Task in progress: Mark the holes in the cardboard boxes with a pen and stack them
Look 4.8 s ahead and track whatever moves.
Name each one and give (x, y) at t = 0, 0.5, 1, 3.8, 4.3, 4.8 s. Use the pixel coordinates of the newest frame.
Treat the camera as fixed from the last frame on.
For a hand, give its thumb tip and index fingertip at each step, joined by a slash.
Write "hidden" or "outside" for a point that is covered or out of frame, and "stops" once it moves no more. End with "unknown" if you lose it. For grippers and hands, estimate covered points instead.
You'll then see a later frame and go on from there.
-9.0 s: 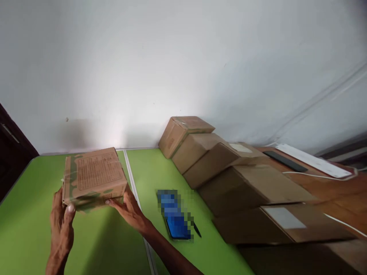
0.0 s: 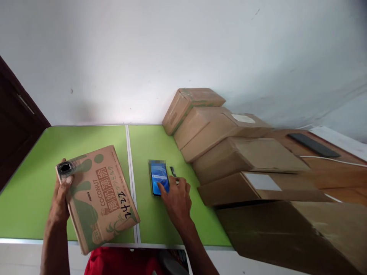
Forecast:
plain brown cardboard box: (298, 235) (298, 235) hidden (137, 188) (112, 182) (110, 178)
cardboard box with green print: hidden (85, 195) (69, 152) (73, 107) stops
right hand: (157, 182)/(159, 179) (131, 171)/(105, 166) (87, 172)/(95, 147) (173, 206)/(156, 174) (154, 210)/(134, 170) (132, 177)/(131, 160)

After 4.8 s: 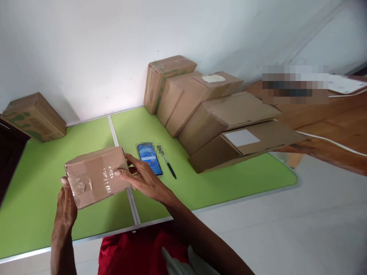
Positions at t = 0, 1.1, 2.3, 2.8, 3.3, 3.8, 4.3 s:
plain brown cardboard box: (96, 177) (98, 148) (102, 170) (105, 169) (108, 167) stops
black and clear pen: (168, 163) (168, 163) (168, 163) (168, 163) (176, 143) (145, 147) (164, 150)
left hand: (66, 178)/(85, 179) (86, 156)/(84, 163) (98, 158)/(69, 140) unknown
right hand: (111, 171)/(113, 154) (115, 144)/(112, 135) (96, 165)/(108, 137) (131, 152)/(136, 139) (165, 149)/(166, 155) (125, 146)/(121, 145) (139, 147)/(136, 153)

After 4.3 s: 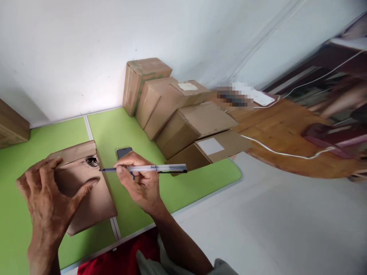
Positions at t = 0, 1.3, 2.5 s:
plain brown cardboard box: (83, 187) (82, 187) (71, 196)
smartphone: (125, 155) (126, 162) (99, 183)
black and clear pen: (144, 169) (149, 162) (149, 162)
left hand: (90, 179)/(62, 156) (89, 180)/(55, 155) (82, 182)/(57, 160)
right hand: (116, 165)/(114, 172) (119, 177)/(133, 166) (107, 195)/(93, 174)

